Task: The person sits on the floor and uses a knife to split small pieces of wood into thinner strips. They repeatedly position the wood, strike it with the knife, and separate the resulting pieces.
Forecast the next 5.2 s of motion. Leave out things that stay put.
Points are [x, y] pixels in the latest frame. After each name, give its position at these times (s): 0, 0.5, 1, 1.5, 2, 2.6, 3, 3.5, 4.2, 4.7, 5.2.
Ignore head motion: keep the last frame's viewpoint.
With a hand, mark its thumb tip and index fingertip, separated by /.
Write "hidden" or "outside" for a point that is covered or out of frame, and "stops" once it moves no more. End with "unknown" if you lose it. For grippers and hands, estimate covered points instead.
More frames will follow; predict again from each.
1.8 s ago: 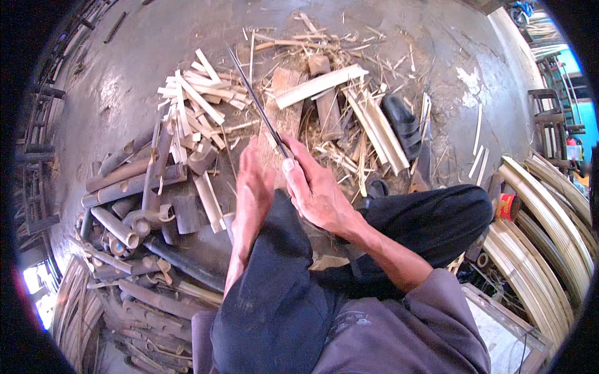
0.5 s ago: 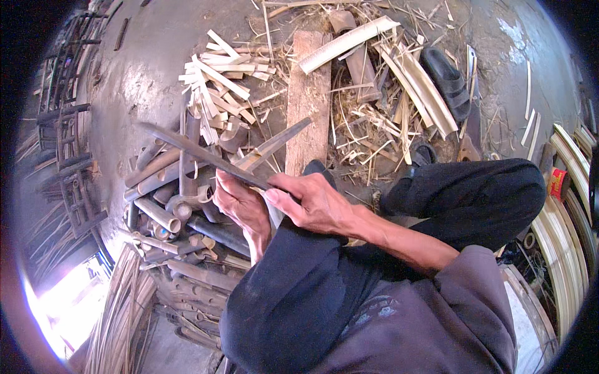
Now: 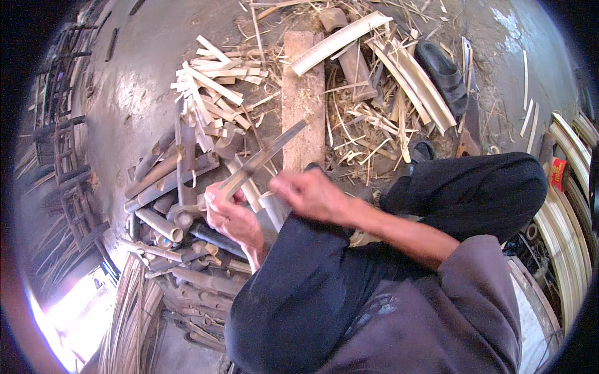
long knife with dark handle: [251, 173] [292, 143] [298, 142] [303, 141] [320, 129] [292, 106] [294, 113] [298, 114] [291, 108] [275, 102] [268, 100]
flat bamboo strip with dark outer skin: [260, 159] [263, 149] [261, 153] [270, 142] [247, 151] [296, 109] [305, 111] [307, 108] [310, 108] [298, 111] [297, 108]
left hand: [204, 190]/[224, 185] [207, 187]/[225, 184] [199, 194]/[223, 192] [198, 189]/[221, 186] [211, 156]/[205, 142] [310, 112]/[300, 110] [314, 120]/[305, 107] [317, 117]/[307, 100] [317, 116]/[308, 103] [306, 115]/[298, 104] [308, 115]/[300, 105]
right hand: [275, 186]/[280, 189] [310, 169]/[313, 175] [319, 169]/[317, 170] [327, 155]/[332, 161] [337, 149]/[336, 145] [322, 137]/[310, 144] [323, 138]/[326, 166] [325, 136]/[330, 161] [318, 154]/[310, 124] [306, 149]/[298, 118] [306, 152]/[295, 119]

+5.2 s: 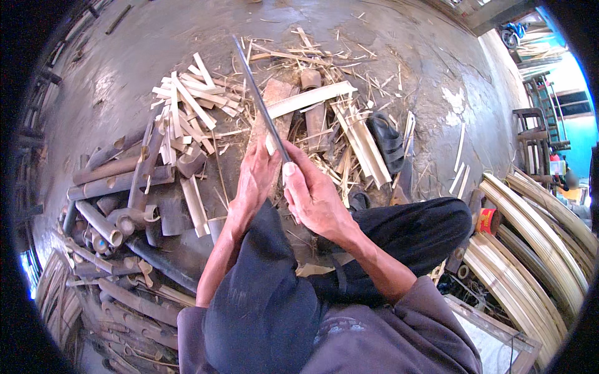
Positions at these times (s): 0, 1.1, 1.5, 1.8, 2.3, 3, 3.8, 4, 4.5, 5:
long knife with dark handle: [269, 123] [277, 128] [278, 138] [275, 127] [285, 136] [275, 136] [265, 124] [267, 109] [271, 133] [298, 127]
flat bamboo strip with dark outer skin: [271, 145] [280, 144] [275, 148] [277, 145] [285, 148] [277, 151] [260, 148] [257, 136] [274, 152] [291, 138]
left hand: [279, 152]/[273, 143] [281, 152]/[274, 147] [274, 153]/[268, 148] [277, 152]/[270, 148] [281, 158]/[276, 147] [274, 159]/[271, 154] [265, 171]/[246, 145] [238, 184]/[224, 167] [218, 166]/[214, 156] [314, 109]/[305, 101]
right hand: [288, 168]/[280, 145] [295, 173]/[286, 148] [295, 166]/[283, 150] [289, 171]/[281, 147] [300, 178]/[291, 154] [294, 185]/[285, 159] [286, 166]/[278, 139] [290, 160]/[278, 127] [285, 168]/[281, 150] [300, 152]/[300, 149]

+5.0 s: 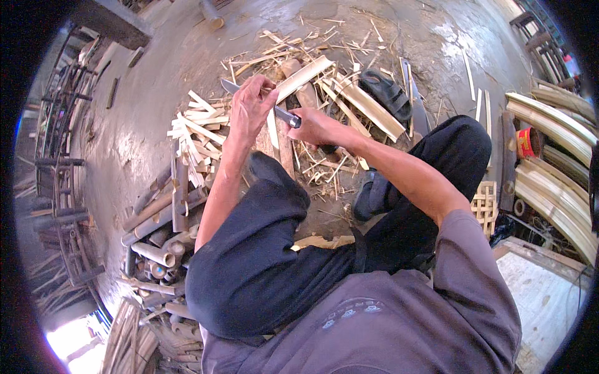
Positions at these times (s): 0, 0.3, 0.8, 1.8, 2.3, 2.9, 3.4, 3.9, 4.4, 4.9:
long knife with dark handle: [281, 113] [292, 111] [294, 119] [299, 116] [302, 138] [306, 152] [287, 164] [290, 163] [283, 142] [245, 187]
flat bamboo strip with dark outer skin: [271, 123] [281, 124] [281, 129] [286, 123] [283, 83] [288, 105] [256, 154] [236, 173] stops
thin pale bamboo strip: hidden hidden hidden hidden hidden hidden [248, 123] [224, 118] [192, 167] [230, 174]
left hand: [279, 92]/[270, 90] [286, 89]/[279, 88] [289, 90]/[282, 88] [291, 78]/[284, 79] [279, 91]/[272, 92] [278, 121]/[273, 122] [230, 108]/[224, 98] [226, 114]/[227, 114] [155, 184]/[155, 175] [209, 182]/[220, 178]
right hand: [290, 133]/[292, 131] [299, 129]/[300, 127] [305, 139]/[306, 137] [310, 134]/[312, 134] [316, 151]/[321, 151] [323, 168]/[326, 167] [312, 173]/[315, 172] [320, 164]/[317, 158] [299, 165]/[294, 141] [272, 197]/[280, 195]

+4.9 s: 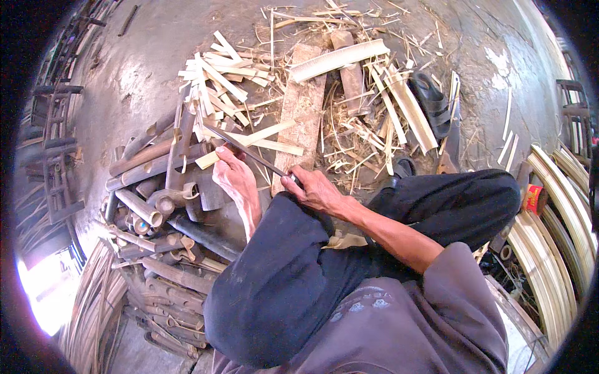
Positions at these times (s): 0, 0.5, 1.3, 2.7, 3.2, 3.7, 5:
long knife with dark handle: [257, 159] [299, 140] [332, 152] [374, 63] [371, 109] [350, 117] [313, 150]
flat bamboo strip with dark outer skin: [262, 143] [262, 143] [262, 143] [262, 143] [260, 134] [238, 117] [252, 132]
thin pale bamboo strip: [245, 142] [241, 145] [259, 131] [251, 147] hidden hidden hidden
left hand: [219, 148]/[231, 143] [219, 147]/[232, 141] [266, 128]/[263, 125] [253, 169]/[249, 155] [248, 128]/[237, 135] [245, 116]/[243, 112] [230, 138]/[226, 130]
right hand: [288, 179]/[295, 176] [310, 160]/[317, 164] [328, 156]/[338, 151] [384, 91]/[392, 89] [383, 139]/[390, 141] [361, 147]/[369, 154] [324, 165]/[331, 175]

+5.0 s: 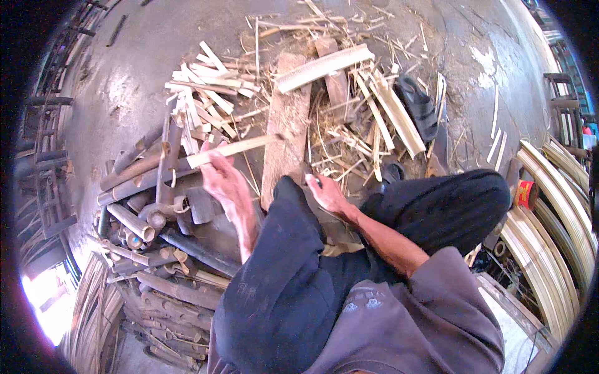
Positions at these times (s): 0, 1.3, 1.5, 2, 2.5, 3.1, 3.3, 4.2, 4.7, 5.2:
long knife with dark handle: [298, 161] [329, 102] [316, 109] [306, 117] [308, 122] [300, 126] [299, 127] [304, 130] [292, 109] [293, 112]
flat bamboo strip with dark outer skin: [236, 148] [209, 114] [208, 113] [244, 126] [259, 120] [288, 131] [288, 130] [291, 133] [288, 126] [288, 125]
left hand: [214, 155]/[210, 146] [235, 112]/[224, 102] [233, 107]/[217, 100] [236, 110]/[239, 98] [257, 116]/[278, 122] [283, 125]/[301, 134] [285, 124]/[302, 133] [289, 124]/[306, 131] [283, 120]/[303, 124] [289, 121]/[299, 134]
right hand: [310, 175]/[318, 184] [335, 143]/[339, 151] [329, 161]/[324, 141] [323, 173]/[318, 126] [330, 144]/[311, 144] [321, 137]/[315, 169] [321, 138]/[317, 174] [321, 147]/[313, 164] [312, 150]/[302, 126] [313, 152]/[301, 129]

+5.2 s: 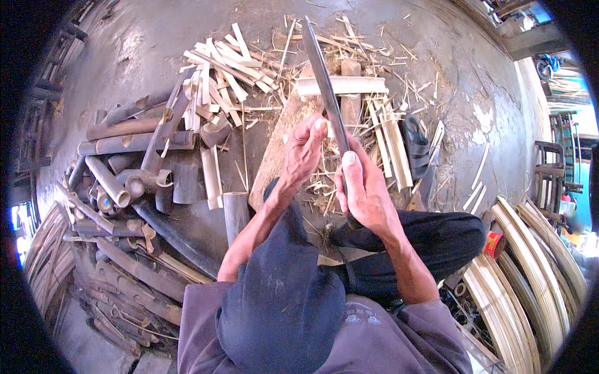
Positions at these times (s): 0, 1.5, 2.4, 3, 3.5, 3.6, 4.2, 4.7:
long knife with dark handle: [335, 120] [320, 111] [276, 121] [317, 98] [315, 114] [302, 116] [303, 109] [305, 116]
flat bamboo strip with dark outer skin: [328, 130] [314, 128] [259, 117] [311, 121] [314, 133] [305, 111] [307, 94] [310, 95]
left hand: [324, 126]/[326, 142] [305, 129]/[309, 139] [245, 128]/[252, 117] [323, 82]/[325, 67] [322, 83]/[323, 70] [308, 87]/[304, 76] [326, 75]/[312, 66] [327, 67]/[305, 58]
right hand: [344, 160]/[334, 137] [337, 158]/[329, 131] [295, 161]/[302, 123] [324, 120]/[320, 109] [315, 133]/[315, 134] [301, 136]/[303, 137] [295, 130]/[293, 133] [310, 133]/[312, 135]

